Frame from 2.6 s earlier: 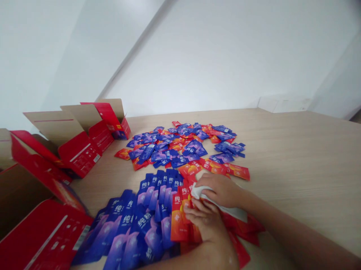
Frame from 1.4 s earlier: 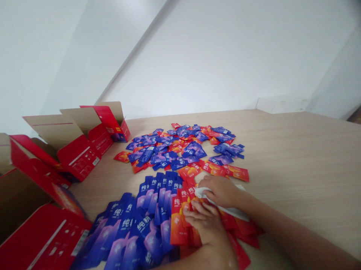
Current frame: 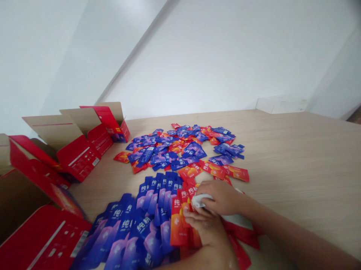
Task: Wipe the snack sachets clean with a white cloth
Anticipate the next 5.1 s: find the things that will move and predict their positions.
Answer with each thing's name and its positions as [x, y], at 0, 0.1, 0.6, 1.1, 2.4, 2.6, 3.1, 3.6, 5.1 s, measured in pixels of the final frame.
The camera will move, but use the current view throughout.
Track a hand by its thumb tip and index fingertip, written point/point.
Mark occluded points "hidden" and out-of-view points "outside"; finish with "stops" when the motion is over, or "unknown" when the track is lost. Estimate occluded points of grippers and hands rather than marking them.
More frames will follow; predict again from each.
white cloth: [206, 201] [207, 197] [206, 198] [207, 197] [206, 198] [208, 194] stops
right hand: [204, 199]/[198, 199] [204, 196]/[199, 196] [204, 197]/[198, 197] [204, 196]/[201, 196] [203, 197]/[199, 197] [205, 189]/[202, 190] [205, 190]/[202, 189] [205, 190]/[201, 190] [202, 193]/[199, 192]

